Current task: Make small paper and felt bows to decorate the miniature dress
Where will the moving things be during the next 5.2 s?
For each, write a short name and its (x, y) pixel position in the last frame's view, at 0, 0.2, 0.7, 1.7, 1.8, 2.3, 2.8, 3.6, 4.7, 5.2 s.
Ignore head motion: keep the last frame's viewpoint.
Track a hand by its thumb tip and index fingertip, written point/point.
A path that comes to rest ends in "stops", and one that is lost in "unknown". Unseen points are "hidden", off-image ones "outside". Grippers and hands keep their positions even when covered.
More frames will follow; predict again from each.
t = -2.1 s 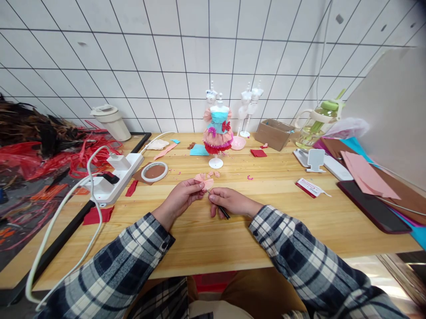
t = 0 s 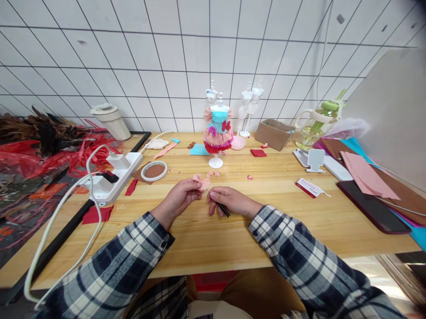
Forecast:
pink paper bow: (202, 183) (202, 183) (202, 183) (202, 183) (202, 183) (201, 184) (201, 185) (201, 184) (211, 188) (201, 177)
small black-handled scissors: (220, 205) (220, 205) (220, 205) (219, 205) (220, 205) (219, 205) (220, 206) (220, 208) (219, 184) (221, 195)
left hand: (203, 186)/(201, 187) (203, 186)/(202, 187) (203, 187)/(203, 186) (203, 187)/(203, 185) (203, 187)/(203, 185) (200, 186)/(200, 185) (203, 188)/(202, 186) (203, 187)/(201, 185) (215, 194)/(215, 194) (203, 182)/(203, 182)
right hand: (208, 193)/(210, 203) (208, 194)/(211, 203) (208, 195)/(212, 203) (209, 194)/(213, 202) (208, 194)/(212, 202) (207, 195)/(212, 203) (207, 197)/(211, 206) (207, 201)/(214, 207) (211, 191)/(214, 193) (216, 181)/(210, 185)

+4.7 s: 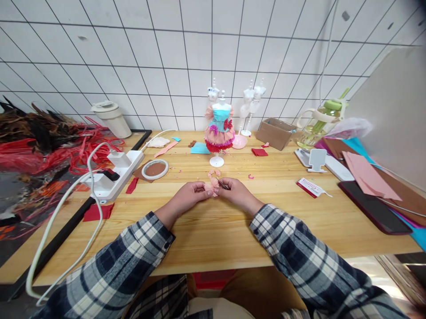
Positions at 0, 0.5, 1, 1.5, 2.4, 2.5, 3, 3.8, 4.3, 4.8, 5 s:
pink paper bow: (212, 187) (202, 176) (204, 177) (204, 176) (206, 179) (206, 179) (205, 180) (205, 181) (202, 177) (205, 180) (205, 180)
small black-handled scissors: (220, 183) (223, 194) (215, 186) (220, 202) stops
left hand: (216, 193)/(216, 192) (204, 181)/(204, 180) (204, 181)/(204, 180) (204, 181)/(204, 181) (208, 183)/(206, 185) (208, 183)/(206, 185) (205, 184)/(205, 184) (207, 185)/(207, 185) (204, 183)/(204, 183) (208, 185)/(207, 185) (208, 185)/(207, 185)
right hand: (212, 190)/(215, 192) (217, 180)/(211, 184) (213, 184)/(209, 191) (207, 191)/(210, 195) (208, 191)/(211, 197) (209, 191)/(211, 198) (209, 192)/(209, 199) (209, 192)/(212, 199) stops

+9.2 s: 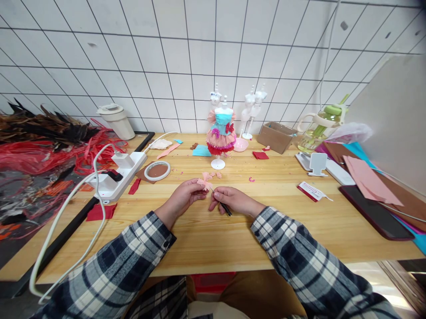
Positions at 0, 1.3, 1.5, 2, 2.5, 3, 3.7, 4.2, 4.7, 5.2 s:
pink paper bow: (206, 183) (205, 183) (205, 183) (205, 184) (208, 185) (213, 192) (211, 186) (208, 184) stops
small black-handled scissors: (223, 205) (225, 206) (225, 206) (224, 206) (228, 181) (224, 185) (223, 183) (223, 183) (219, 187) (218, 188)
left hand: (206, 187)/(206, 186) (205, 189)/(206, 189) (206, 188)/(206, 188) (205, 188)/(206, 188) (210, 189)/(210, 190) (217, 192)/(214, 192) (212, 185)/(209, 190) (210, 184)/(207, 188) stops
right hand: (212, 193)/(215, 202) (211, 196)/(214, 204) (211, 196)/(214, 204) (211, 197)/(215, 205) (217, 187)/(220, 187) (215, 190)/(216, 189) (215, 192)/(216, 187) (218, 183)/(216, 188) (216, 187)/(218, 193) (216, 185)/(218, 201)

